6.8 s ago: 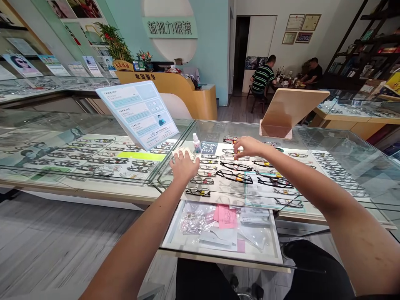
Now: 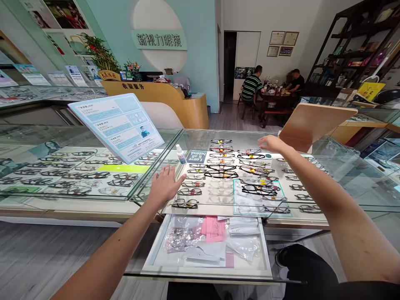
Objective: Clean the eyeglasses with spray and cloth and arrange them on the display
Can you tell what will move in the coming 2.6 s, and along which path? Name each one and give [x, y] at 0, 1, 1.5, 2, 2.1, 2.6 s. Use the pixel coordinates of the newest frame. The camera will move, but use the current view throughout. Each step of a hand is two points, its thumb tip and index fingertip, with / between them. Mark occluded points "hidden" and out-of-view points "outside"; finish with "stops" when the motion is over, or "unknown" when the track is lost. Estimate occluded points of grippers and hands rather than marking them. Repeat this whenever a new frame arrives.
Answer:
dark eyeglasses with orange and yellow tags: [251, 156] [248, 150] [246, 146] stops
black eyeglasses with yellow tag: [256, 171] [256, 171] [253, 169] [248, 157] stops

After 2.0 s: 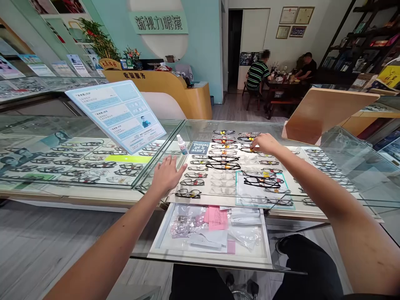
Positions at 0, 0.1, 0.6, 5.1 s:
large black eyeglasses: [262, 182] [262, 182] [259, 180] [258, 164]
right hand: [253, 149]/[252, 150] [252, 148]/[251, 148] [260, 182]/[262, 182] [337, 174]/[340, 168]

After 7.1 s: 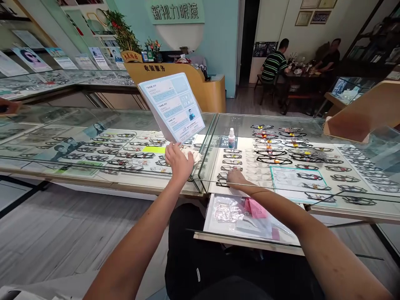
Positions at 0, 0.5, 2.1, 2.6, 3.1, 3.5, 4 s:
small spray bottle: [231, 138] [226, 137] [193, 138] stops
round black eyeglasses: [225, 183] [234, 203] [234, 156] stops
thin dark eyeglasses: hidden hidden hidden hidden [227, 175] [229, 201] [229, 141]
left hand: [189, 154]/[182, 143] [230, 142]/[227, 140] [198, 145]/[190, 141] stops
right hand: [228, 183]/[229, 183] [243, 208]/[241, 207] [229, 206]/[230, 204] unknown

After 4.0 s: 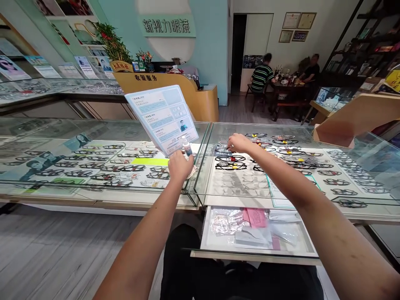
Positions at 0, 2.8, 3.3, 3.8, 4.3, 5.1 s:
white drawer: [255, 232] [255, 232] [255, 232] [255, 232] [255, 232] [258, 223]
thin black eyeglasses: hidden hidden [233, 149] [228, 137] stops

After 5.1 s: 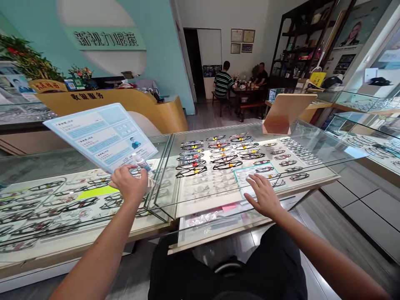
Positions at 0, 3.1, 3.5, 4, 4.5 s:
black-framed eyeglasses: hidden [243, 143] [197, 130] [203, 133] [203, 133]
left hand: [142, 170]/[137, 168] [245, 142]/[242, 145] [198, 129]/[197, 135] [204, 137]/[203, 137] [205, 140]/[204, 137]
right hand: [245, 194]/[245, 180] [202, 190]/[206, 191] [205, 129]/[209, 135] [202, 138]/[207, 143] [203, 136]/[208, 142]

